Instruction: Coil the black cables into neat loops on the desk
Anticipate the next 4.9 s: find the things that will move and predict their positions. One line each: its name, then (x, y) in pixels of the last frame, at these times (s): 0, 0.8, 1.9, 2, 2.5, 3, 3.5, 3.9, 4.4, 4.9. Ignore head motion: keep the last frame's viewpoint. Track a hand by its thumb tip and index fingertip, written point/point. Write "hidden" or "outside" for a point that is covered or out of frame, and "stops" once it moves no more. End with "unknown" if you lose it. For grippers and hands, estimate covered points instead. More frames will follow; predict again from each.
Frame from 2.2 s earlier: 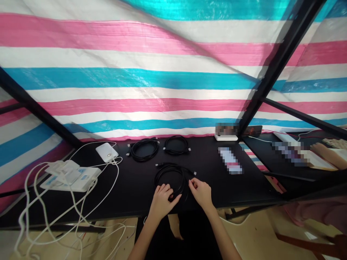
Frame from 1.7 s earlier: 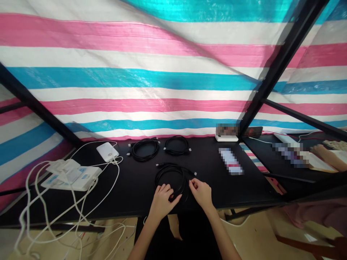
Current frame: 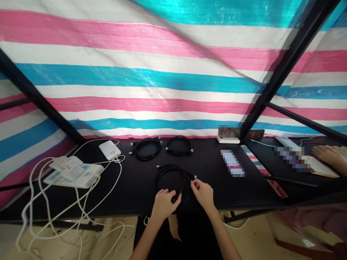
black HDMI cable: (173, 183) (179, 186) (186, 195) (187, 195) (189, 198) (189, 196) (184, 194) (188, 193) (195, 204) (181, 188)
left hand: (179, 193)/(174, 201) (152, 183)/(157, 197) (163, 188)/(172, 202) (164, 187)/(172, 202) (156, 197)/(167, 207) (154, 192)/(163, 197) (148, 180)/(155, 182) (135, 180)/(145, 180) (127, 179)/(138, 187) (116, 202)/(132, 198)
right hand: (192, 181)/(193, 189) (198, 176)/(195, 173) (202, 184)/(196, 179) (196, 187)/(189, 183) (183, 196)/(179, 186) (191, 199)/(185, 189) (203, 188)/(196, 181) (230, 196)/(224, 183) (248, 205)/(245, 205) (225, 185)/(219, 183)

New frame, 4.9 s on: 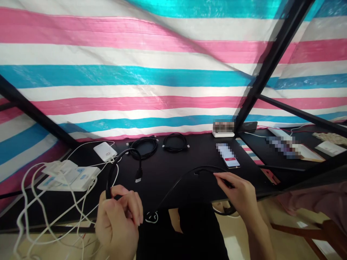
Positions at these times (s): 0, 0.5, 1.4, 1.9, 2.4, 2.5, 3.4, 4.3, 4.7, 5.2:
black HDMI cable: (176, 182) (167, 178) (167, 178) (169, 179) (197, 189) (199, 187) (179, 208) (188, 210) (188, 177) (185, 182)
left hand: (110, 199)/(127, 194) (129, 186)/(141, 188) (117, 197)/(136, 186) (111, 191)/(124, 189) (213, 223)/(201, 193) (212, 223)/(204, 196) (130, 208)/(110, 204) (190, 231)/(177, 189) (176, 189)/(165, 168) (176, 178)/(169, 165)
right hand: (220, 176)/(214, 175) (198, 185)/(192, 181) (187, 189)/(188, 186) (194, 189)/(192, 189) (192, 179)/(196, 178) (195, 176)/(197, 177) (288, 187)/(271, 178) (215, 218)/(197, 189) (238, 181)/(224, 169) (229, 181)/(230, 182)

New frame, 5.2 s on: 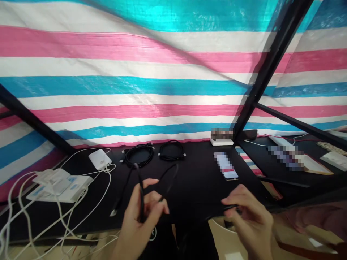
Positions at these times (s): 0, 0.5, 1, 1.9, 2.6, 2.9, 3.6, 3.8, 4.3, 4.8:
black HDMI cable: (171, 202) (180, 207) (176, 209) (171, 209) (178, 202) (147, 211) (175, 192) (176, 197) (182, 208) (184, 216)
left hand: (161, 198)/(155, 182) (173, 213)/(181, 190) (138, 190)/(148, 185) (148, 206)/(158, 207) (183, 204)/(190, 225) (181, 197)/(196, 205) (158, 198)/(161, 204) (158, 199)/(160, 199) (170, 196)/(173, 197) (166, 204)/(172, 197)
right hand: (219, 203)/(220, 204) (189, 214)/(194, 188) (202, 207)/(204, 199) (186, 202)/(182, 185) (206, 201)/(196, 213) (166, 212)/(169, 236) (182, 195)/(196, 167) (185, 195)/(193, 171) (194, 186)/(190, 178) (191, 193)/(184, 189)

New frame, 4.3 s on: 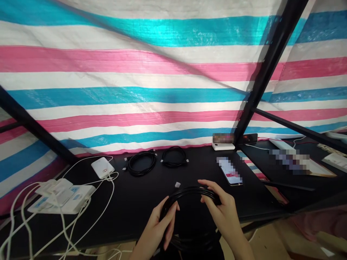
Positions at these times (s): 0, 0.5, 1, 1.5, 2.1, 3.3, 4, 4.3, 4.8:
black HDMI cable: (191, 215) (193, 224) (194, 222) (188, 231) (179, 222) (195, 214) (180, 199) (182, 199) (194, 220)
left hand: (178, 203)/(180, 204) (175, 212)/(180, 204) (166, 203)/(170, 193) (166, 211)/(176, 212) (163, 209)/(153, 238) (178, 204)/(170, 226) (156, 206)/(169, 218) (152, 204)/(165, 202) (168, 204)/(172, 219)
right hand: (201, 192)/(196, 184) (199, 200)/(192, 196) (206, 197)/(198, 192) (197, 200)/(189, 196) (189, 200)/(188, 195) (210, 195)/(205, 183) (198, 195)/(196, 194) (203, 195)/(202, 191) (201, 199)/(201, 188)

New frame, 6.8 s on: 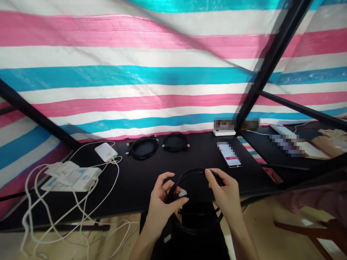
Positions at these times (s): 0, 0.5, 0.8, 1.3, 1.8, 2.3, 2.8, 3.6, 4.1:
black HDMI cable: (195, 200) (181, 183) (178, 175) (180, 171) (185, 170) (185, 172) (186, 175) (186, 172) (193, 171)
left hand: (187, 196)/(174, 177) (157, 176)/(153, 168) (158, 169)/(155, 165) (162, 170)/(158, 163) (177, 184)/(177, 180) (177, 180)/(177, 188) (177, 180)/(179, 189) (181, 185)/(186, 191) (165, 182)/(179, 180)
right hand: (205, 170)/(203, 175) (199, 173)/(196, 166) (176, 193)/(172, 194) (176, 204)/(170, 200) (191, 195)/(185, 191) (191, 193)/(184, 193) (190, 185)/(185, 185) (186, 188)/(182, 188) (198, 187)/(191, 187)

